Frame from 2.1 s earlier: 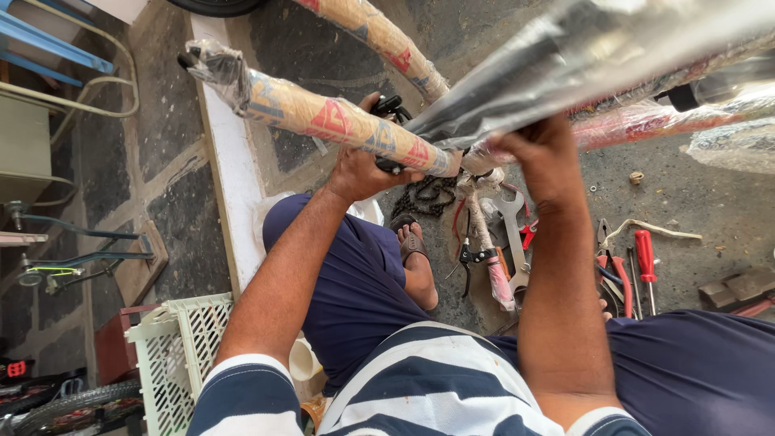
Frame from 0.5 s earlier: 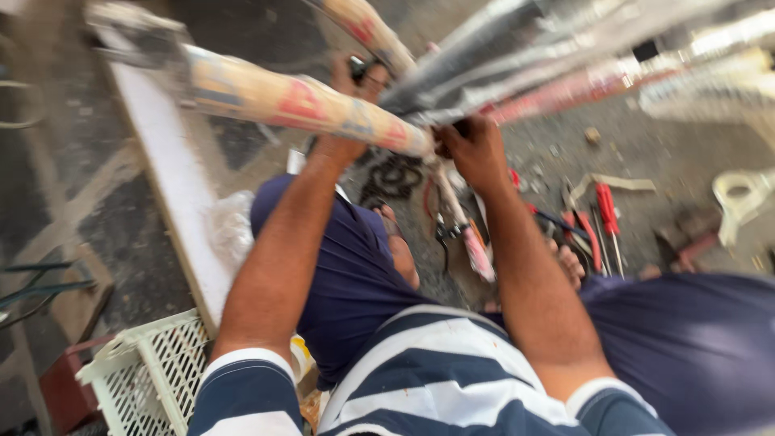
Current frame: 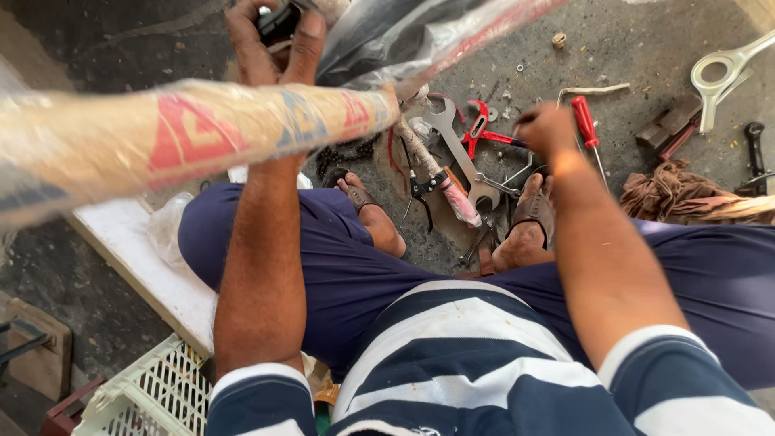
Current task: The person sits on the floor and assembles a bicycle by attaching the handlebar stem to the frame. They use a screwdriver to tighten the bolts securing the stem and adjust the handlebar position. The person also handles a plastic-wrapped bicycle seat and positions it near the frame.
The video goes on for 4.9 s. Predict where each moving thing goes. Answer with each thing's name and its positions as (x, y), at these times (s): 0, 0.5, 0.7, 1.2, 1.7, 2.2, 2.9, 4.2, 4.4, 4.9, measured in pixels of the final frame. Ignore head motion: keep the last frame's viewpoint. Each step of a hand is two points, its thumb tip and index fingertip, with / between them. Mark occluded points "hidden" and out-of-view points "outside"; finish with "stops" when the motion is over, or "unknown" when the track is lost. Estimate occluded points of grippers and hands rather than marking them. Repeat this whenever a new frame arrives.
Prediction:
wrapped bicycle fork with handlebar: (285, 121) (307, 146) (307, 142) (303, 143) (308, 135) (306, 132) (322, 111) (363, 40) (363, 48) (324, 72)
plastic-wrapped black mudguard: (406, 30) (443, 20) (440, 24) (438, 28) (423, 32) (420, 36) outside outside outside outside
black brake caliper: (279, 24) (297, 29) (294, 28) (292, 32) (297, 28) (298, 31) (306, 32) hidden hidden (303, 29)
red slip-joint pliers with blue grips: (484, 133) (484, 133) (484, 140) (483, 146) (496, 134) (558, 99) (564, 111) stops
left hand: (307, 25)/(280, 17) (335, 35)/(291, 15) (334, 36)/(291, 16) (330, 43)/(289, 17) (336, 25)/outside (339, 31)/outside (339, 35)/(298, 12) (358, 42)/(318, 13) (355, 48)/(330, 22) (350, 55)/(333, 26)
right hand: (518, 129)/(517, 120) (514, 136)/(514, 136) (519, 128)/(523, 131) (506, 147)/(513, 149) (521, 151)/(524, 144) (556, 125)/(562, 112) (488, 166)/(488, 166) (421, 62)/(421, 57) (416, 65)/(415, 52) (433, 57)/(433, 40)

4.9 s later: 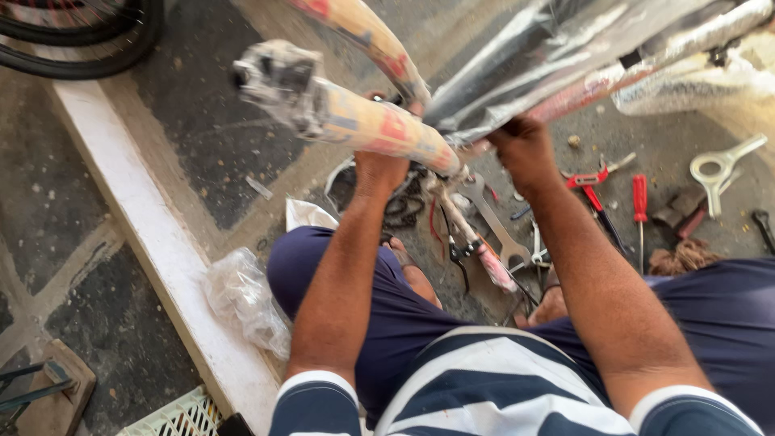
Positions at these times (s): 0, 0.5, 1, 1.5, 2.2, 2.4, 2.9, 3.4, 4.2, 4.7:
wrapped bicycle fork with handlebar: (400, 133) (376, 171) (394, 200) (416, 166) (418, 205) (425, 184) (476, 149) (460, 118) (425, 122) (428, 123)
plastic-wrapped black mudguard: (539, 61) (495, 102) (539, 93) (504, 115) (503, 124) (509, 111) (592, 63) (598, 31) (545, 42) (551, 42)
black brake caliper: (390, 102) (385, 108) (401, 106) (409, 108) (399, 124) (405, 112) (404, 109) (402, 106) hidden hidden
left hand: (423, 122)/(412, 102) (415, 113)/(382, 99) (430, 107)/(400, 93) (442, 110)/(406, 92) (433, 135)/(393, 113) (438, 138)/(397, 112) (440, 124)/(394, 97) (425, 108)/(383, 93) (408, 124)/(372, 106) (416, 123)/(377, 104)
right hand: (482, 132)/(482, 121) (543, 226)/(541, 218) (516, 218)/(515, 216) (543, 228)/(551, 223) (540, 230)/(547, 227) (522, 218)/(528, 214) (503, 153)/(500, 133) (487, 143)/(480, 132) (471, 140)/(466, 125) (469, 136)/(470, 117)

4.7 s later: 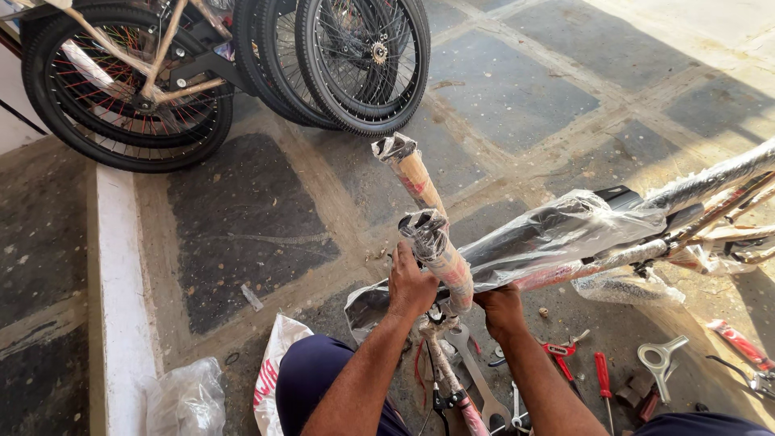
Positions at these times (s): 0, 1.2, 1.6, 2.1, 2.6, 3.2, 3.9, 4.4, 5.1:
wrapped bicycle fork with handlebar: (451, 269) (439, 274) (421, 271) (416, 268) (412, 266) (410, 264) (413, 269) (413, 265) (419, 268)
plastic-wrapped black mudguard: (545, 236) (545, 240) (527, 240) (518, 241) (515, 237) (523, 244) (526, 240) (523, 242) (517, 248)
left hand: (442, 267)/(413, 246) (443, 273)/(433, 255) (444, 264)/(433, 253) (445, 259)/(415, 240) (443, 257)/(412, 239) (442, 259)/(411, 240) (442, 256)/(413, 239) (443, 257)/(411, 238) (447, 260)/(418, 238)
right hand: (472, 288)/(474, 273) (471, 290)/(469, 280) (465, 292)/(465, 281) (467, 283)/(465, 281) (468, 287)/(462, 275) (463, 289)/(463, 273) (465, 286)/(457, 283) (466, 287)/(460, 288) (462, 283)/(460, 273)

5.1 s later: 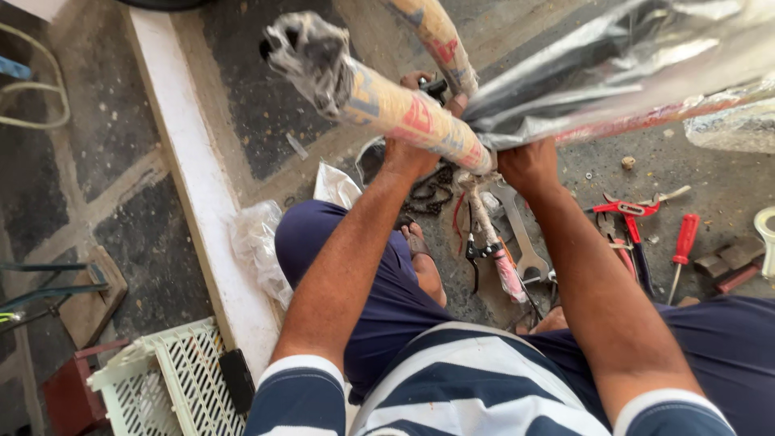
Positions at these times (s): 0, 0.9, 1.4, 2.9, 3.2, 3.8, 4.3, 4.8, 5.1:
wrapped bicycle fork with handlebar: (426, 124) (432, 130) (440, 134) (464, 56) (462, 52) (452, 43) (449, 35) (435, 29) (436, 31)
plastic-wrapped black mudguard: (593, 73) (592, 67) (618, 88) outside outside outside outside outside outside
black brake caliper: (434, 88) (432, 92) (441, 105) (423, 16) (433, 20) (423, 10) (421, 1) (411, 5) (413, 5)
left hand: (468, 108)/(429, 80) (466, 114)/(434, 88) (395, 151)/(378, 107) (457, 74)/outside (461, 89)/outside (472, 108)/(439, 35) (488, 94)/(442, 35) (473, 81)/(427, 37) (473, 83)/(430, 39)
right hand: (501, 134)/(500, 119) (500, 134)/(495, 126) (515, 170)/(518, 179) (481, 325)/(496, 318) (469, 320)/(479, 317) (466, 322)/(476, 318) (486, 209)/(478, 198) (485, 47)/(487, 50) (487, 43)/(484, 48)

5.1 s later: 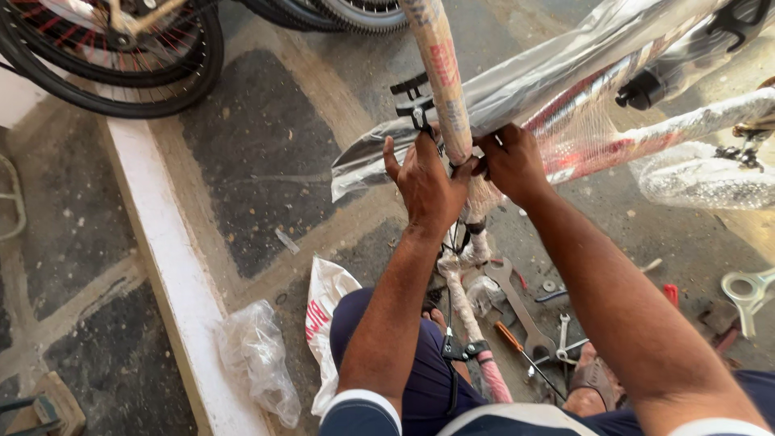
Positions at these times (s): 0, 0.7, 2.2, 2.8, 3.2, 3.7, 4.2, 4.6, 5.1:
wrapped bicycle fork with handlebar: (454, 124) (502, 183) (480, 131) stops
plastic-wrapped black mudguard: (545, 75) (336, 171) (587, 59) (593, 61) (595, 60) (601, 58) (592, 57) (596, 65) (594, 57)
black brake caliper: (415, 108) (429, 144) (445, 108) stops
small steel spanner: (563, 335) (563, 335) (512, 144) (521, 147) (515, 162) (519, 137) (513, 159) (522, 157) (522, 130)
left hand: (473, 163)/(437, 132) (478, 154)/(435, 123) (501, 164)/(464, 135) (503, 162)/(468, 134) (507, 164)/(466, 133) stops
right hand: (479, 133)/(474, 137) (612, 284)/(618, 290) (521, 155)/(514, 139) (534, 149)/(543, 165) (526, 177)/(527, 174) (516, 137)/(529, 146) (520, 174)/(518, 164) (539, 167)/(540, 167) (516, 124)/(522, 133)

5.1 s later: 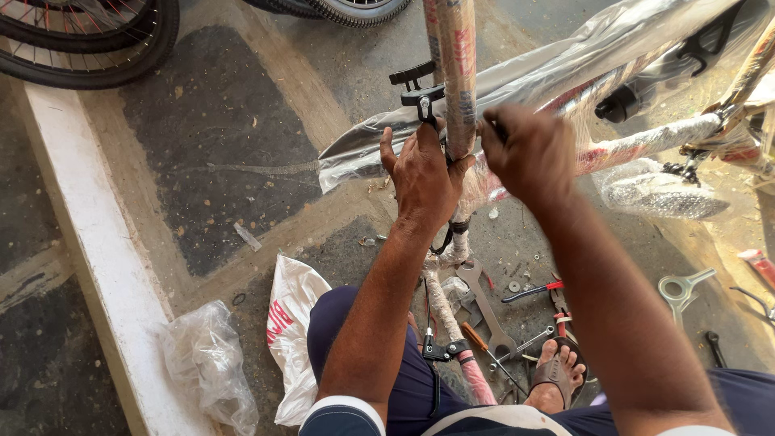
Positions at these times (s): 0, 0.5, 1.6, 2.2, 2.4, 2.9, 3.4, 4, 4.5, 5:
small steel spanner: (494, 125) (486, 157) (497, 136) (487, 144) (492, 135) (483, 154) (488, 151) (495, 149) (490, 148) (485, 148)
right hand: (487, 120)/(491, 129) (494, 176)/(498, 177) (496, 128)/(504, 139) (492, 157)/(488, 155) (499, 128)/(499, 144) (482, 166)/(486, 165) (496, 166)/(496, 169) (503, 166)/(506, 164) (486, 122)/(493, 133) (485, 169)/(488, 166)

